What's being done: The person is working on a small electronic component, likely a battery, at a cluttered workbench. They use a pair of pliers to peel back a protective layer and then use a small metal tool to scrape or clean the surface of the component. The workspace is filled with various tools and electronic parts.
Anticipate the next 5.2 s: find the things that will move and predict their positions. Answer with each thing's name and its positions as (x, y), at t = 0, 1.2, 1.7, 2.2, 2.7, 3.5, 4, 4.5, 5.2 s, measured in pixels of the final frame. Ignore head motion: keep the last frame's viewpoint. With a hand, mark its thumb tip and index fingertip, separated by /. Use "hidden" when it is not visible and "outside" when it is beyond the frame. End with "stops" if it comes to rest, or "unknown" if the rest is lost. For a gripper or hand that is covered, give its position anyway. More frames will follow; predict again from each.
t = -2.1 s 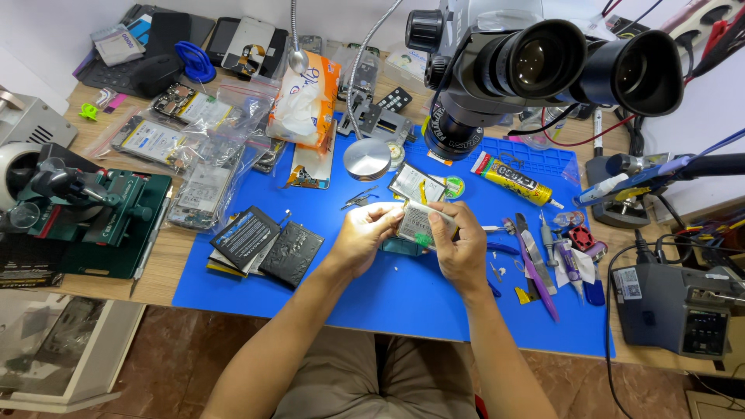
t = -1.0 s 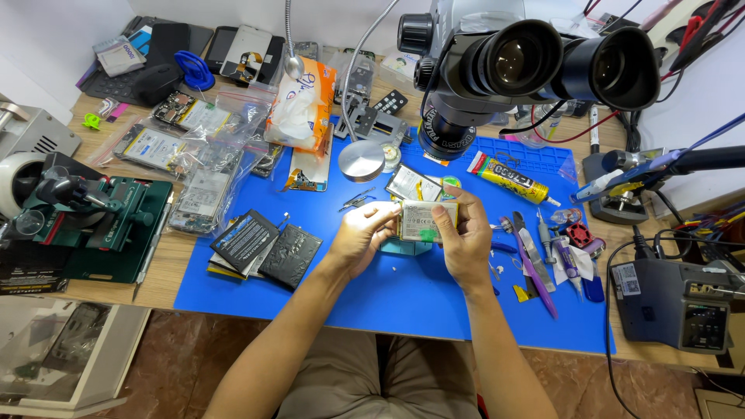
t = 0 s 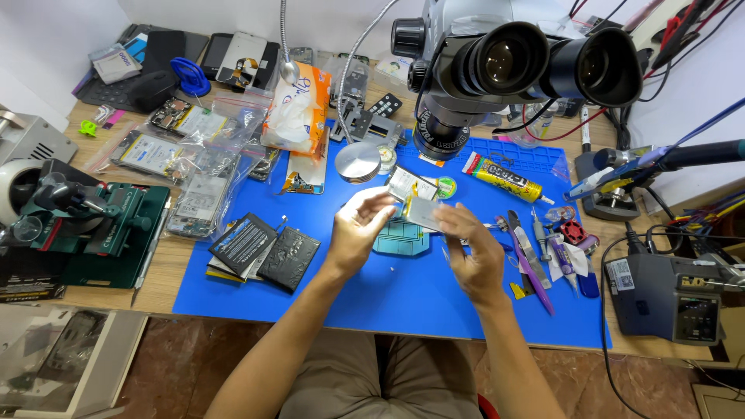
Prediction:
silver battery cell with yellow edge: (425, 212) (433, 210) (430, 211) (425, 210) (416, 201) (404, 195) (414, 208) (417, 214) (416, 206)
blue-handled cutting pliers: (498, 243) (498, 243) (498, 243) (498, 243) (468, 245) (475, 262) stops
left hand: (396, 210)/(392, 192) (406, 222)/(412, 209) (400, 217)/(407, 209) (404, 213)/(405, 208) (400, 217)/(396, 209) (394, 208)/(389, 205) (408, 221)/(403, 219) (411, 230)/(405, 224) (404, 218)/(399, 214)
right hand: (438, 228)/(435, 226) (450, 222)/(447, 225) (449, 224)/(443, 226) (442, 243)/(466, 208) (461, 248)/(466, 226) (494, 229)/(500, 227) (416, 237)/(414, 232) (419, 237)/(423, 244) (471, 246)/(479, 223)

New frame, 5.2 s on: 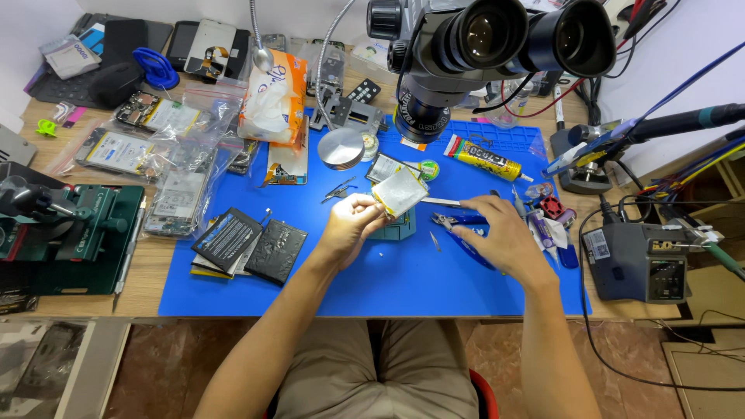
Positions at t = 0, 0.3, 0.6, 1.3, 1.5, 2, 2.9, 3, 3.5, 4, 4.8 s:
blue-handled cutting pliers: (460, 230) (460, 230) (464, 224) (426, 248) (427, 247) (419, 231) (418, 230) (419, 230) (419, 231) (422, 234) (416, 232)
left hand: (388, 205)/(382, 202) (386, 203)/(377, 193) (387, 204)/(379, 197) (389, 207)/(386, 201) (388, 204)/(388, 201) (393, 205)/(392, 204) (398, 211)/(397, 210) (398, 210)/(397, 210) (395, 210)/(393, 209) (397, 213)/(397, 209) (400, 215)/(398, 210)
right hand: (455, 227)/(461, 204) (455, 247)/(465, 215) (461, 238)/(469, 209) (418, 242)/(410, 253) (416, 237)/(420, 255) (415, 229)/(424, 246) (410, 231)/(423, 242) (410, 231)/(424, 242) (410, 229)/(427, 251) stops

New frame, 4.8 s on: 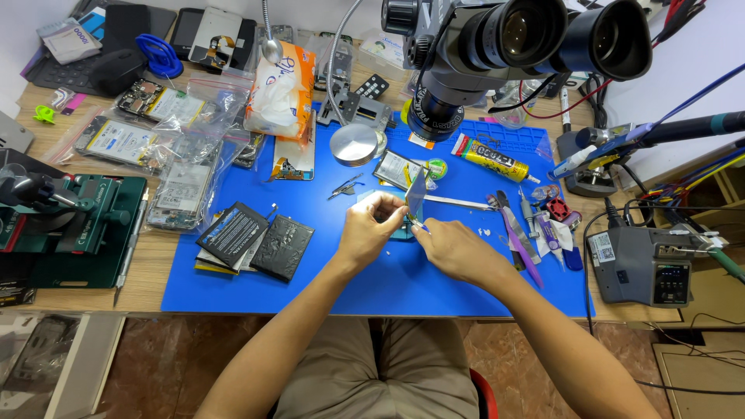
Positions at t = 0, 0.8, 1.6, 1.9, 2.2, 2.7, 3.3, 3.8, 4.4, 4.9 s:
blue-handled cutting pliers: (424, 229) (432, 231) (437, 238) (434, 238) (435, 238) (436, 234) (438, 241) (437, 240) (434, 226) (433, 249)
left hand: (407, 212)/(405, 207) (407, 212)/(406, 206) (409, 215)/(407, 205) (410, 217)/(408, 207) (413, 219)/(409, 213) (408, 216)/(408, 209) (409, 220)/(412, 213) (410, 216)/(408, 207) (408, 220)/(408, 210) (399, 206)/(398, 186)
right hand: (418, 224)/(433, 250) (420, 230)/(431, 246) (426, 223)/(431, 250) (425, 220)/(428, 249) (425, 221)/(429, 251) (422, 221)/(428, 250) (424, 220)/(428, 249) (424, 220)/(426, 250) (426, 217)/(438, 245) (427, 257)/(432, 244)

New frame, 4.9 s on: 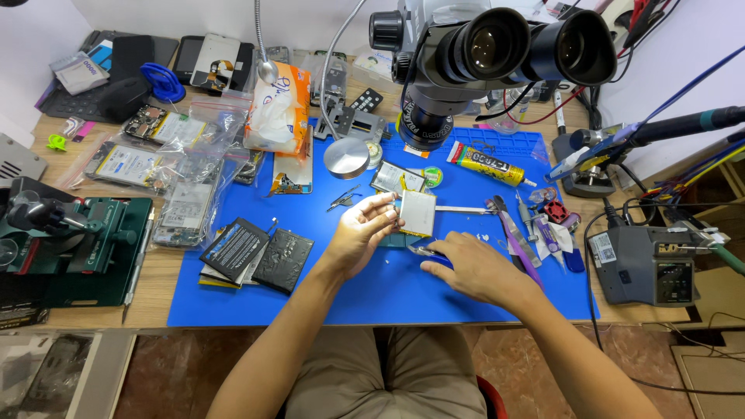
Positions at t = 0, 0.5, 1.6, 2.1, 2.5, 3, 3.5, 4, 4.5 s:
left hand: (396, 215)/(395, 196) (390, 201)/(383, 194) (381, 196)/(384, 197) (382, 197)/(386, 197) (382, 200)/(386, 190) (394, 205)/(398, 198) (396, 210)/(395, 198) (390, 206)/(393, 212) (391, 204)/(394, 208)
right hand: (425, 264)/(431, 251) (409, 223)/(416, 198) (404, 200)/(404, 189) (404, 203)/(409, 184) (412, 194)/(407, 183) (412, 192)/(407, 195) (416, 194)/(417, 201) (426, 181)/(414, 192) (413, 194)/(408, 201)

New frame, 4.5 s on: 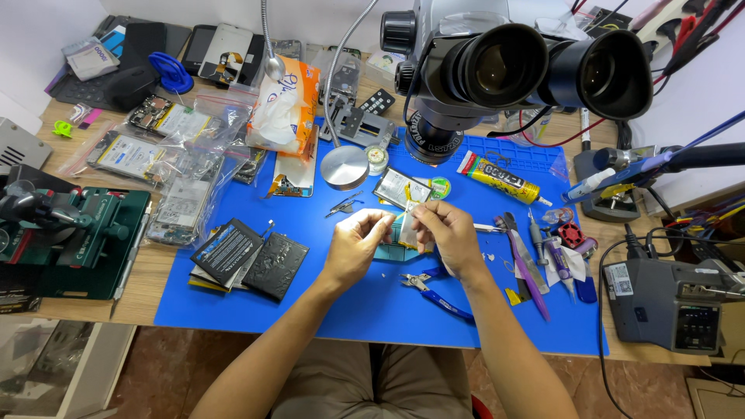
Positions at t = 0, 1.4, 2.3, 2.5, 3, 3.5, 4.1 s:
silver battery cell with yellow edge: (416, 226) (421, 226) (426, 211) (417, 215) (410, 216) (403, 222) (313, 260)
thin battery circuit board strip: (398, 216) (356, 199) hidden hidden hidden hidden hidden
left hand: (393, 217)/(395, 221) (348, 201)/(339, 197) (394, 206)/(405, 207) (392, 206)/(392, 205) (388, 205)/(384, 203) (377, 212)/(375, 217) (2, 262)/(7, 250)
right hand: (416, 208)/(411, 215) (435, 200)/(438, 194) (439, 201)/(445, 187) (429, 205)/(437, 193) (422, 208)/(425, 202) (421, 213)/(422, 209) (320, 264)/(311, 237)

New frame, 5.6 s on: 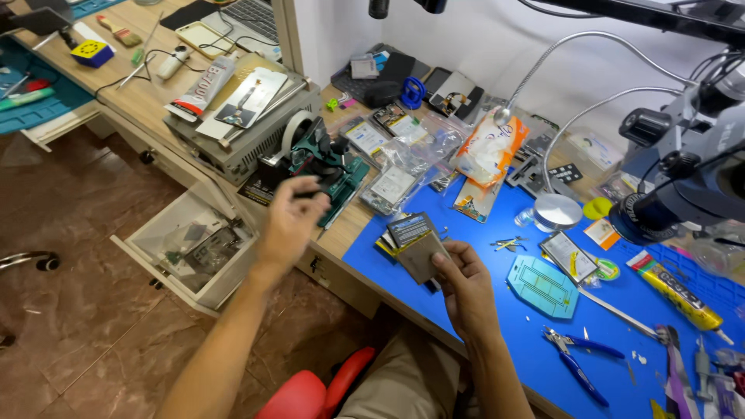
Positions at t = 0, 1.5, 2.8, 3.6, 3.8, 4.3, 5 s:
silver battery cell with yellow edge: (423, 257) (447, 286) (439, 297) (451, 302) (452, 305) (441, 297) (433, 292)
strip of yellow tape: hidden (456, 262) (441, 274) (461, 298) (461, 305) (453, 280) (445, 278)
left hand: (326, 199)/(317, 185) (450, 275)/(453, 265) (442, 279)/(438, 276) (457, 295)/(455, 286) (458, 297)/(457, 288) (452, 289)/(450, 280) (443, 282)/(442, 280)
right hand: (434, 254)/(437, 246) (478, 269)/(472, 274) (447, 276)/(453, 271) (456, 282)/(450, 288) (455, 289)/(446, 291) (456, 287)/(454, 282) (453, 285)/(450, 285)

